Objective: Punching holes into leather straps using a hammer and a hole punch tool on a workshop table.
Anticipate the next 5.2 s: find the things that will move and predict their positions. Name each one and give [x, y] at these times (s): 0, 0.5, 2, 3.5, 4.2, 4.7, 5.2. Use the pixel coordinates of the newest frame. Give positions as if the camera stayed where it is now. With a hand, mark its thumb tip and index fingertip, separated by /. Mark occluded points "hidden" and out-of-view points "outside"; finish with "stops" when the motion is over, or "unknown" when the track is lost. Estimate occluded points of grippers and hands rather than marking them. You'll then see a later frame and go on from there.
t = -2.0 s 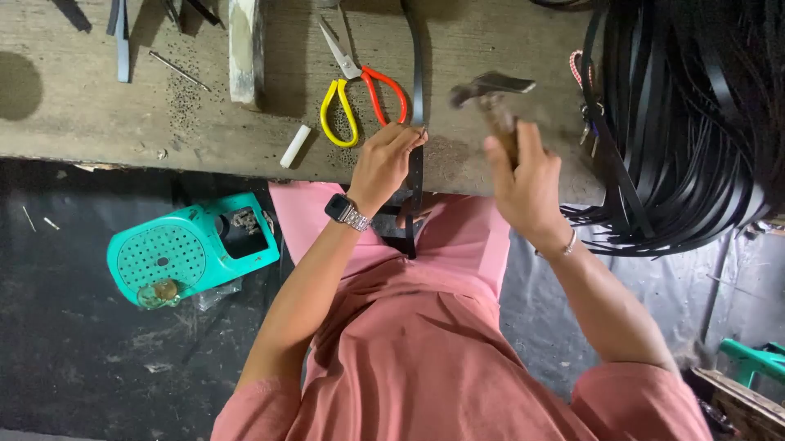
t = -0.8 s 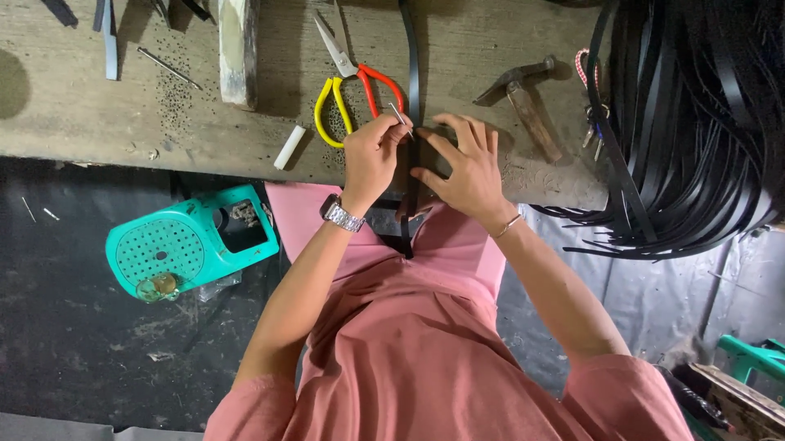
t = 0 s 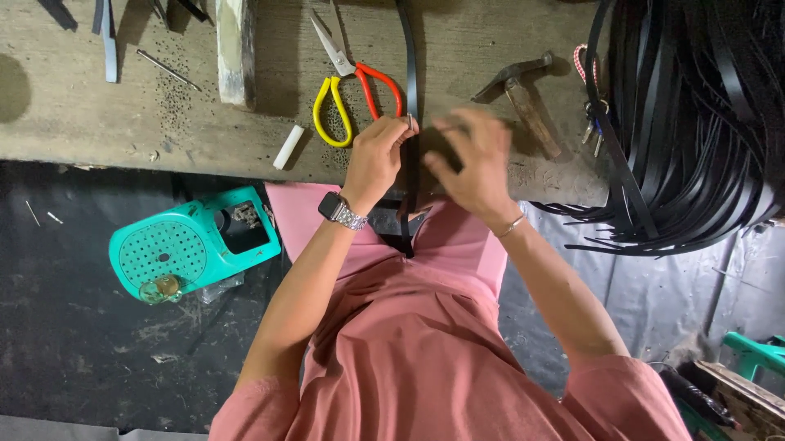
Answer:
wooden-handled hammer: [521, 98] [493, 109] [514, 96] stops
thin metal hole punch: [410, 123] [415, 127] [364, 97] [344, 111] stops
black leather strap: [411, 88] [411, 88] [407, 90] [428, 86] [451, 257] hidden hidden
left hand: [401, 128]/[417, 133] [406, 132]/[417, 139] [365, 103]/[381, 110] [428, 180]/[448, 169] [223, 350]/[210, 368] outside [466, 34]/outside
right hand: [426, 151]/[435, 125] [488, 136]/[508, 140] [408, 162]/[420, 136] [541, 260]/[527, 251] [773, 186]/[744, 209] outside [416, 223]/[418, 215]

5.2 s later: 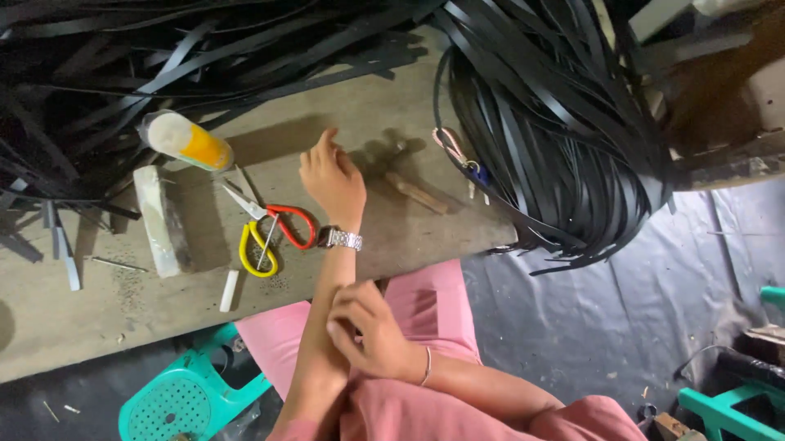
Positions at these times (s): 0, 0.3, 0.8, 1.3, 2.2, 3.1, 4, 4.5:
black leather strap: hidden hidden hidden hidden hidden [384, 200] [316, 199] [321, 204]
left hand: [337, 155]/[334, 132] [330, 161]/[331, 145] [335, 163]/[338, 148] [333, 166]/[332, 151] [341, 167]/[342, 150] [369, 283]/[370, 287] [345, 272]/[332, 271] [271, 243]/[261, 239]
right hand: [331, 326]/[329, 318] [342, 311]/[348, 282] [354, 314]/[355, 297] [337, 315]/[352, 282] [421, 300]/[415, 305] [377, 146]/[374, 149] [332, 261]/[317, 242] [330, 272]/[323, 227]

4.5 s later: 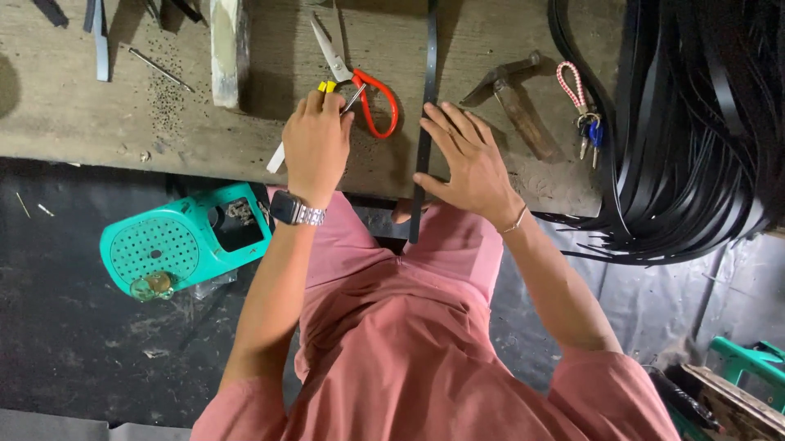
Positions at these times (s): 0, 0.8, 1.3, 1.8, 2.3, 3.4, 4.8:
wooden-handled hammer: [516, 107] [516, 107] [516, 107] [516, 107] [510, 102] [495, 130] [533, 103]
thin metal hole punch: [351, 100] [406, 126] [410, 122] [415, 125] [425, 136] [429, 138] [411, 127]
left hand: [349, 117]/[340, 108] [415, 128]/[413, 129] [422, 123]/[416, 122] [422, 131]/[419, 131] [424, 140]/[427, 144] [421, 142]/[423, 155] [419, 130]/[423, 134]
right hand: [408, 175]/[422, 121] [409, 179]/[427, 115] [409, 176]/[429, 116] [411, 177]/[428, 113] [498, 118]/[530, 91] [487, 162]/[507, 166] [415, 173]/[427, 132]

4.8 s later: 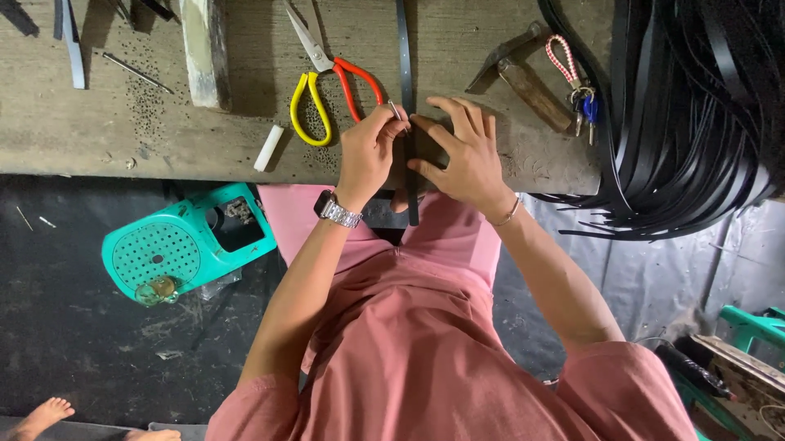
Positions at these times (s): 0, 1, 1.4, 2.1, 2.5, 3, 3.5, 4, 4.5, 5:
wooden-handled hammer: [521, 81] [482, 110] [460, 130] [521, 88] [521, 88] [521, 88] [521, 88] [514, 86] [458, 136] [458, 129]
thin metal hole punch: [397, 115] [410, 126] [413, 127] [407, 123] [364, 102] [394, 115] [395, 118] [405, 123] stops
left hand: [405, 117]/[410, 122] [405, 126]/[409, 137] [409, 128]/[403, 145] [409, 126]/[411, 134] [366, 103]/[379, 109] [396, 119]/[402, 121] [397, 120]/[404, 122] [397, 127]/[407, 135] [397, 132]/[404, 140] [401, 133]/[404, 145]
right hand: [405, 163]/[414, 119] [470, 142]/[487, 120] [451, 153]/[466, 138] [424, 139]/[422, 108] [404, 161]/[415, 132] [402, 170]/[413, 123] [404, 169]/[413, 125] [506, 107]/[530, 85] [456, 163]/[481, 148] [461, 156]/[489, 162]

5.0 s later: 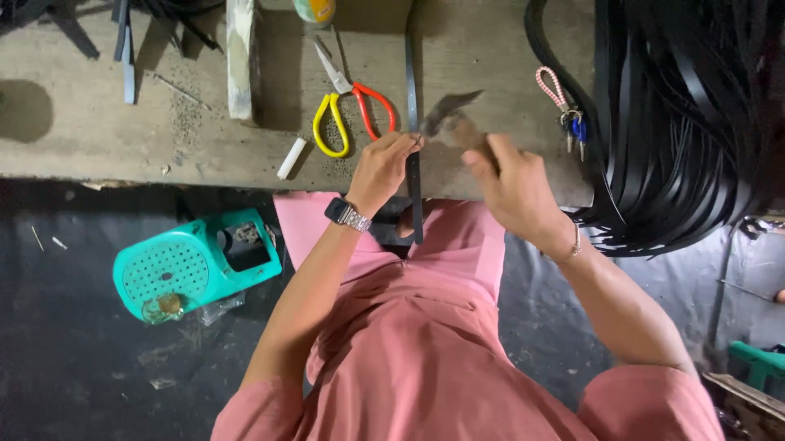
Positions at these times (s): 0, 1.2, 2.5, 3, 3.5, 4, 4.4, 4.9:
wooden-handled hammer: [464, 130] [495, 111] stops
thin metal hole punch: [418, 138] [441, 186] [412, 133] [386, 125] [391, 127] [397, 131] [402, 133] [403, 134]
left hand: [412, 143]/[415, 153] [428, 177]/[433, 170] [418, 143]/[418, 144] [390, 124]/[397, 129] [398, 131]/[400, 132] [404, 136]/[408, 137] stops
right hand: [467, 156]/[492, 164] [499, 131]/[509, 109] [461, 155]/[463, 140] [416, 161]/[418, 140] [410, 171]/[420, 146] [410, 173]/[417, 144] [408, 173]/[420, 146] [410, 176]/[426, 153]

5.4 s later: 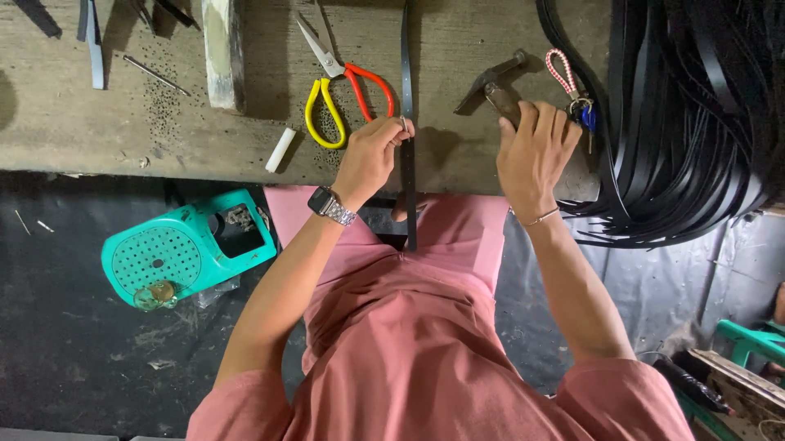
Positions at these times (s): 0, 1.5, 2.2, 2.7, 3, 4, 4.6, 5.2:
wooden-handled hammer: [503, 102] [515, 94] [515, 94] [515, 94] [515, 94] [491, 119] [510, 102] [510, 102]
thin metal hole punch: [405, 125] [412, 130] [393, 128] [402, 133] [410, 145] [411, 146] [383, 121] [389, 125]
left hand: [397, 128]/[413, 132] [404, 134]/[414, 141] [399, 131]/[403, 134] [409, 140]/[411, 143] [407, 146]/[410, 150] [409, 149]/[408, 155] [386, 127]/[394, 135] [395, 129]/[401, 132]
right hand: [502, 121]/[522, 104] [485, 122]/[491, 96] [406, 172]/[414, 133] [409, 173]/[412, 131] [425, 157]/[425, 122] [480, 133]/[505, 112] [406, 164]/[412, 127] [402, 180]/[413, 134]

